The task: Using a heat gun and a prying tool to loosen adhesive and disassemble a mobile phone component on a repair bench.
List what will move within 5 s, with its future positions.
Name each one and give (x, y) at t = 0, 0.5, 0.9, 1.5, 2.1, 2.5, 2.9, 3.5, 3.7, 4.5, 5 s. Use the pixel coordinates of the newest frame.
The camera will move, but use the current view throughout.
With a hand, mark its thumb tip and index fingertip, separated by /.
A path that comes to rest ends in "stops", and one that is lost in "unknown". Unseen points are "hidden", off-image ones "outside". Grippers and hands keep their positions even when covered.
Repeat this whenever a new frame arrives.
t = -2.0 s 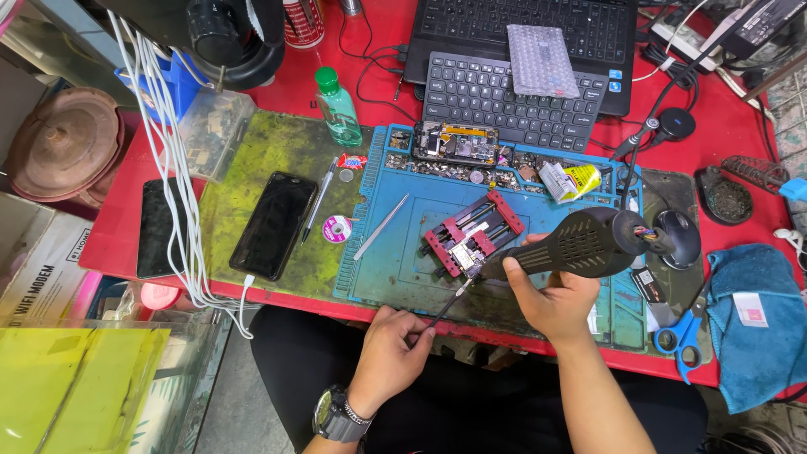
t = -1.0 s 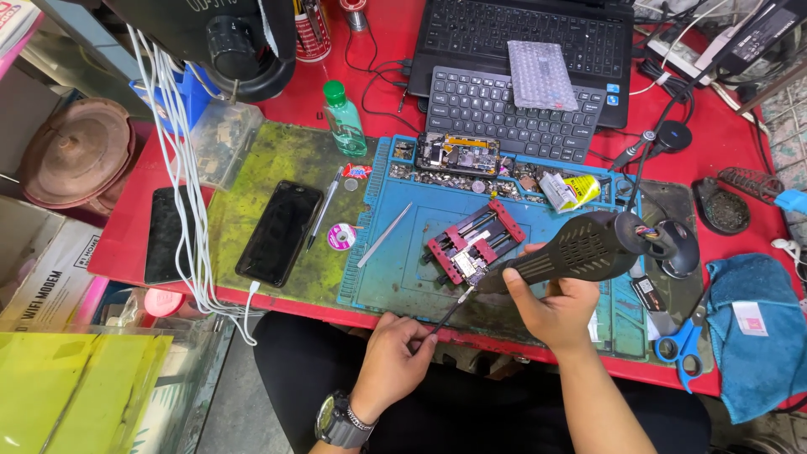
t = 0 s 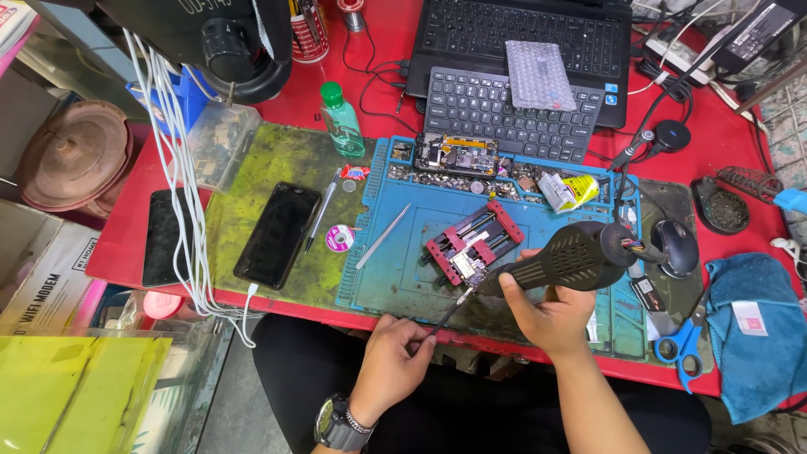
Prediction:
black heat gun: (569, 260) (574, 262) (569, 267) (581, 267) (583, 267) (584, 269) (585, 271) (589, 271) (589, 271) (582, 276) (585, 280)

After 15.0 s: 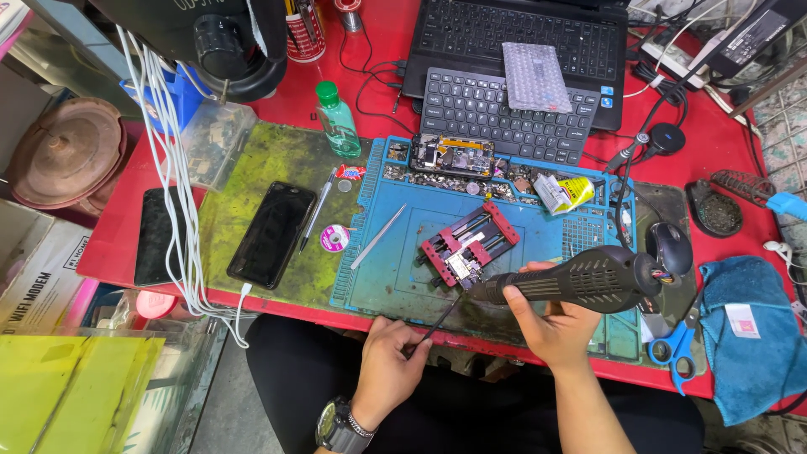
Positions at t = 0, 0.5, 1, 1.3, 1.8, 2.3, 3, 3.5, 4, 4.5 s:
black heat gun: (579, 280) (579, 282) (582, 282) (581, 283) (591, 282) (588, 283) (587, 284) (588, 283) (618, 239) (604, 220)
right hand: (512, 291)/(524, 280) (513, 291)/(525, 280) (515, 290)/(527, 279) (513, 291)/(527, 278) (520, 290)/(533, 280) (518, 289)/(532, 280) (516, 290)/(531, 280) (517, 289)/(531, 279) (545, 250)/(558, 237) (539, 241)/(551, 228)

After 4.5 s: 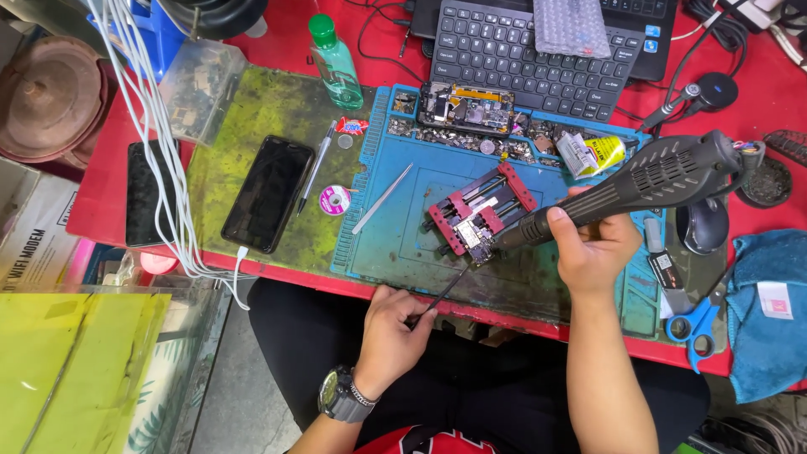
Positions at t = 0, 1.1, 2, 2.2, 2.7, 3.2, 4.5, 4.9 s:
black heat gun: (634, 188) (612, 199) (613, 216) (615, 221) (623, 220) (614, 221) (606, 220) (609, 233)
right hand: (556, 210)/(571, 196) (538, 220)/(555, 203) (538, 238)/(552, 223) (538, 239)/(554, 221) (545, 229)/(562, 216) (535, 235)/(552, 217) (531, 244)/(544, 227) (534, 250)/(549, 232)

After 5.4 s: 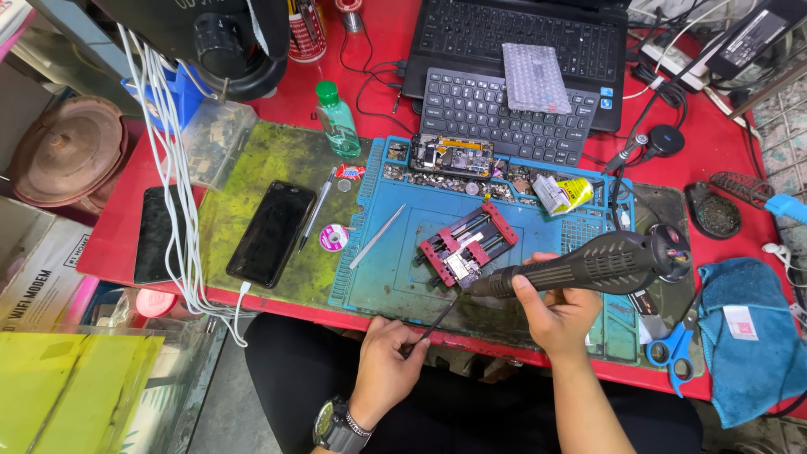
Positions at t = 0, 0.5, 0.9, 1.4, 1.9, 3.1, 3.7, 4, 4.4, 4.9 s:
black heat gun: (590, 265) (593, 268) (598, 276) (596, 282) (591, 282) (582, 287) stops
right hand: (521, 278)/(535, 260) (524, 279)/(537, 262) (527, 281)/(537, 273) (524, 284)/(536, 277) (519, 286)/(533, 277) (512, 292)/(528, 278) stops

